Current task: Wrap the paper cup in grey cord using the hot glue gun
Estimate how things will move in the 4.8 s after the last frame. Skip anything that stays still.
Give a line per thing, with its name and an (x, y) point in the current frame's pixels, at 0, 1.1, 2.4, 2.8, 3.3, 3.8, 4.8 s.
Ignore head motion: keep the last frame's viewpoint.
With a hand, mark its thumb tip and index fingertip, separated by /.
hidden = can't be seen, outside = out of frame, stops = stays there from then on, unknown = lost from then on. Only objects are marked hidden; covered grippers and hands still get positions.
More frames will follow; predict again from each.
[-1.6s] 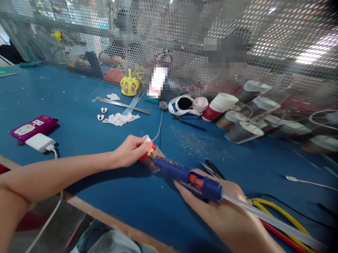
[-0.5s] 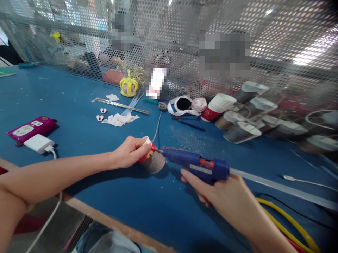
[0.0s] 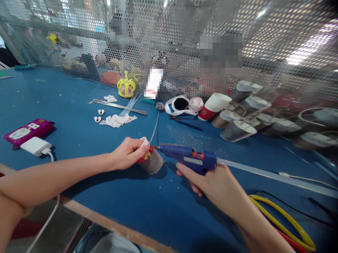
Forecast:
red paper cup partly wrapped in grey cord: (150, 158) (151, 160) (155, 173) (156, 176) (156, 177) (155, 178) (151, 165)
blue hot glue gun: (189, 157) hidden (205, 148) stops
grey cord: (156, 126) (156, 126) (170, 133) (165, 134) (162, 133) (160, 133) (151, 127)
left hand: (149, 146)/(147, 159) (151, 149)/(143, 162) (153, 157)/(145, 172) (152, 160)/(139, 174) (151, 162)/(136, 175) (151, 159)/(135, 172) (158, 151)/(142, 162)
right hand: (178, 164)/(180, 176) (172, 137)/(175, 149) (169, 142)/(170, 151) (164, 146)/(164, 156) (158, 150)/(162, 161) (156, 150)/(157, 160) (161, 158)/(144, 145)

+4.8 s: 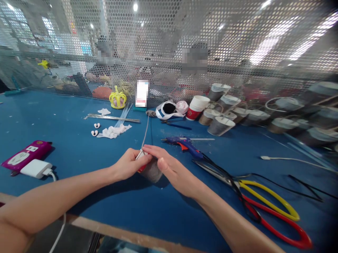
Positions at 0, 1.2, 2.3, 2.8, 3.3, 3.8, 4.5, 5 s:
red paper cup partly wrapped in grey cord: (150, 169) (146, 159) hidden (144, 156) stops
blue hot glue gun: (186, 144) (189, 144) (177, 169) (175, 170) (174, 171) (174, 170) (178, 168) (179, 166)
left hand: (154, 154)/(141, 167) (144, 145)/(140, 161) unknown
right hand: (156, 160)/(141, 151) (186, 160)/(181, 155) (173, 175)/(178, 182) (175, 175)/(176, 182) (174, 175)/(176, 181) (174, 176)/(176, 182) (173, 175)/(179, 181) (176, 170)/(177, 178)

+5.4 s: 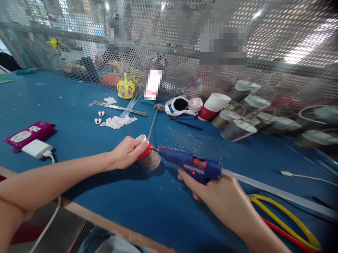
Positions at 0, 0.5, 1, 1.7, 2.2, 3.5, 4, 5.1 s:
blue hot glue gun: (190, 162) (190, 160) (189, 158) (190, 159) (191, 165) (176, 178) (189, 163) (184, 156)
left hand: (148, 143)/(136, 156) (148, 143)/(135, 156) (148, 143)/(135, 156) (148, 143)/(135, 156) (147, 144)/(135, 157) (147, 140)/(145, 157) (148, 143)/(136, 156) (147, 144)/(135, 156)
right hand: (185, 176)/(180, 180) (183, 172)/(180, 177) (184, 167)/(182, 177) (182, 169)/(182, 178) (184, 169)/(182, 178) (179, 183)/(179, 192) (187, 171)/(180, 173) (180, 163)/(179, 174)

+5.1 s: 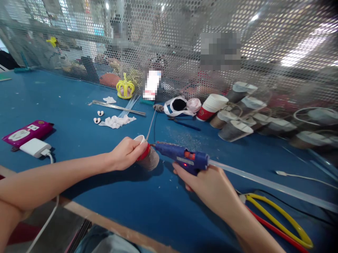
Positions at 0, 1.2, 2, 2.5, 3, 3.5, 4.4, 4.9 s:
red paper cup partly wrapped in grey cord: (147, 155) (147, 151) (147, 154) (146, 154) (146, 155) (149, 159) (153, 168) (154, 168)
blue hot glue gun: (182, 155) (174, 174) (182, 154) (196, 139) (193, 137) (199, 144) stops
grey cord: (151, 125) (151, 125) (151, 125) (151, 125) (151, 125) (153, 125) (173, 129) (172, 129)
left hand: (146, 143)/(134, 156) (146, 140)/(146, 157) (146, 142)/(133, 154) (146, 142)/(134, 154) (146, 144)/(133, 155) (148, 151)/(136, 162) (152, 152)/(140, 167) (151, 153)/(139, 168)
right hand: (178, 162)/(177, 173) (172, 179)/(174, 187) (174, 161)/(176, 169) (189, 148)/(194, 151) (193, 140)/(200, 149) (151, 131)/(150, 142) (173, 134)/(173, 142) (171, 136)/(172, 145)

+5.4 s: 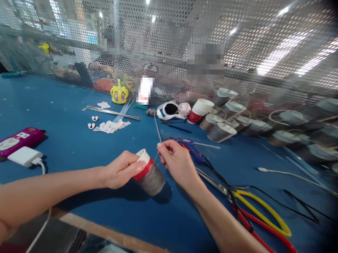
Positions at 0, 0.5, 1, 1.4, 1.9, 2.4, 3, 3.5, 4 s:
red paper cup partly wrapped in grey cord: (149, 175) (149, 176) (149, 175) (148, 174) (150, 169) (151, 158) (148, 174) (145, 168) (145, 163)
blue hot glue gun: (189, 146) (189, 146) (189, 146) (189, 146) (189, 146) (189, 146) (189, 146) (189, 146) (204, 135)
grey cord: (159, 135) (155, 134) (153, 134) (153, 134) (154, 133) (154, 133) (147, 136) (152, 134) (152, 134)
left hand: (145, 161)/(133, 175) (143, 164)/(131, 176) (143, 163)/(129, 174) (141, 159)/(129, 173) (141, 157)/(131, 170) (146, 151)/(144, 162) (154, 160)/(140, 170) (147, 152)/(142, 167) (145, 149)/(134, 164)
right hand: (158, 143)/(160, 151) (153, 148)/(155, 156) (150, 149)/(151, 157) (149, 149)/(151, 157) (157, 140)/(150, 150) (148, 170)/(152, 151) (157, 153)/(139, 148) (195, 147)/(196, 148) (195, 146)/(199, 144)

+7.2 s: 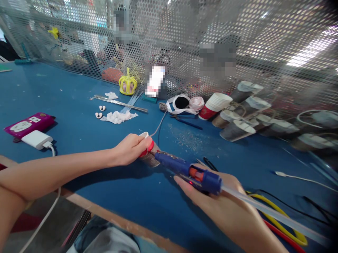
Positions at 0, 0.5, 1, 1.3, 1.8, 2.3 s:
blue hot glue gun: (187, 170) (189, 171) (194, 169) (196, 164) (196, 168) (195, 160)
right hand: (178, 175)/(188, 187) (179, 174)/(192, 188) (182, 174)/(199, 194) (184, 171)/(196, 187) (183, 173)/(199, 192) (184, 169)/(190, 184)

